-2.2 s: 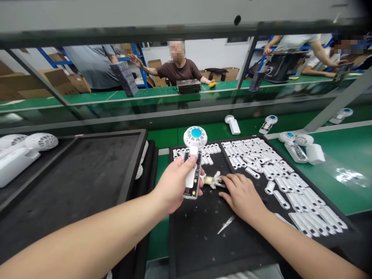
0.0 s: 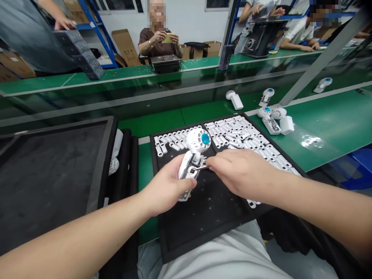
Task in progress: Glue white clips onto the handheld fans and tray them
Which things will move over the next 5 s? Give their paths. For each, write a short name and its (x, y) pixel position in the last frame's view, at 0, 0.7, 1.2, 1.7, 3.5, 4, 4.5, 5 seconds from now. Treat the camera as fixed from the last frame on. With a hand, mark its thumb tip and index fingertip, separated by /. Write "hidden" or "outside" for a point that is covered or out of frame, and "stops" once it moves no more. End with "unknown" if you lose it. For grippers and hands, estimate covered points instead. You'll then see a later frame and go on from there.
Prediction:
white handheld fan with blue center: (193, 160) (196, 158) (196, 159) (196, 164) (159, 119) stops
white handheld fan with blue center: hidden hidden hidden hidden hidden hidden (5, 209) (184, 146)
metal tweezers: (202, 167) (198, 176) (199, 176) (197, 182) (202, 200) stops
white plastic clip: hidden hidden hidden hidden (203, 155) (210, 164) (217, 180) (195, 171)
left hand: (199, 182)/(197, 161) (199, 178)/(198, 169) (198, 179)/(198, 170) (196, 184)/(196, 178) outside unknown
right hand: (218, 167)/(213, 170) (219, 177)/(218, 182) (221, 180)/(219, 184) (219, 189)/(215, 189) (203, 152)/(204, 152) (214, 162)/(208, 155) (218, 178)/(214, 169) (197, 174)/(201, 164)

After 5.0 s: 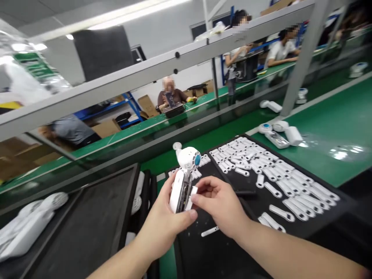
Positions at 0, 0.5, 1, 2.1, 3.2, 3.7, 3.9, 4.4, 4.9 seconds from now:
white handheld fan with blue center: (184, 178) (187, 180) (186, 180) (167, 174) (167, 181) (167, 184) (169, 183) (171, 180) (161, 181)
small mallet with white wrapped head: (244, 193) (244, 193) (244, 193) (209, 195) (250, 198) (214, 194) (208, 204) (222, 194) (215, 196)
white plastic clip: (191, 198) (190, 195) (190, 193) (174, 185) (175, 188) (175, 190) (175, 189) (176, 188) (169, 188)
left hand: (199, 210)/(182, 173) (194, 207)/(186, 177) (193, 207)/(187, 178) (175, 198)/(173, 178) (181, 193)/(180, 189) (185, 193)/(183, 188) (185, 202)/(181, 187) (168, 179)/(180, 184) (177, 202)/(176, 187)
right hand: (191, 200)/(197, 191) (188, 196)/(192, 189) (187, 194)/(192, 188) (212, 205)/(211, 213) (228, 199)/(230, 207) (227, 199)/(233, 205) (220, 206)/(223, 210) (222, 210)/(225, 218) (229, 204)/(234, 211)

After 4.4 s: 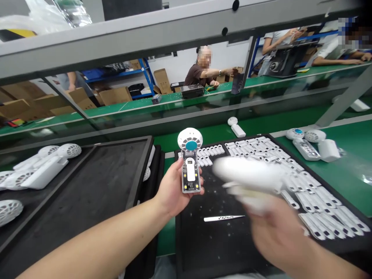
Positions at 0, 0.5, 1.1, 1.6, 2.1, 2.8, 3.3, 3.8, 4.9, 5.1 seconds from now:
white handheld fan with blue center: (190, 160) (185, 158) (173, 137) stops
white handheld fan with blue center: hidden hidden hidden outside (103, 178) (206, 164) (189, 158) (185, 155) stops
small mallet with white wrapped head: (253, 190) (223, 187) (216, 196) (216, 196) (216, 196) (216, 196) (217, 194) (208, 180) (317, 206) (206, 196)
white plastic clip: hidden hidden (209, 166) (214, 174) (208, 186) (210, 184) (192, 171) (188, 170) (187, 172) (187, 167)
left hand: (184, 158)/(196, 166) (196, 185)/(193, 169) (113, 137)/(103, 128) outside (103, 189)/(107, 175) (217, 195)/(201, 160) (197, 184)/(190, 157) (201, 189)/(190, 160) (180, 160)/(188, 156) (176, 156)/(187, 157)
right hand: (248, 206)/(243, 213) (236, 198)/(239, 205) (212, 170)/(207, 168) (215, 173)/(211, 173) (208, 190)/(205, 181) (209, 181)/(212, 174) (224, 204)/(223, 193) (224, 199)/(223, 211) (253, 209)/(244, 220) (228, 213)/(225, 226)

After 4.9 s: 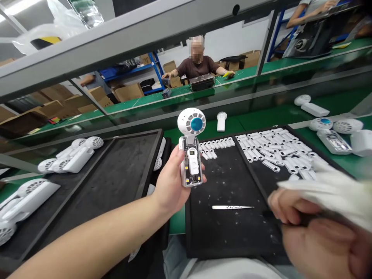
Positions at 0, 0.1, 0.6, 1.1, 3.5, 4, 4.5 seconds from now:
white handheld fan with blue center: (191, 147) (191, 146) (180, 148) (175, 149) hidden hidden (219, 131)
small mallet with white wrapped head: (328, 198) (211, 184) (225, 183) (224, 181) hidden hidden (233, 186)
white plastic clip: (193, 161) (194, 156) (181, 160) (175, 162) hidden hidden hidden
left hand: (186, 149)/(194, 147) (182, 146)/(193, 148) (188, 153)/(187, 152) (174, 148)/(180, 156) unknown
right hand: (258, 198)/(249, 208) (232, 200)/(229, 212) (238, 193)/(241, 205) (236, 190)/(240, 195) unknown

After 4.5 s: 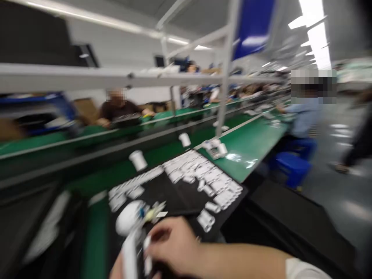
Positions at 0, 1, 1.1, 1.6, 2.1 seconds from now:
white handheld fan with blue center: (134, 240) (109, 262) (102, 264) (110, 254) (109, 265)
small mallet with white wrapped head: (158, 212) (157, 212) (158, 208) (192, 222) (162, 211)
white plastic clip: (148, 254) (115, 270) (108, 271) (115, 267) outside
left hand: (161, 243)/(146, 224) (123, 278)/(117, 259) (119, 276)/(113, 260) (122, 277)/(118, 257) (128, 271)/(124, 267)
right hand: (133, 266)/(144, 245) (171, 215)/(176, 217) (173, 218)/(177, 225) (173, 253)/(174, 264) (175, 217)/(180, 218)

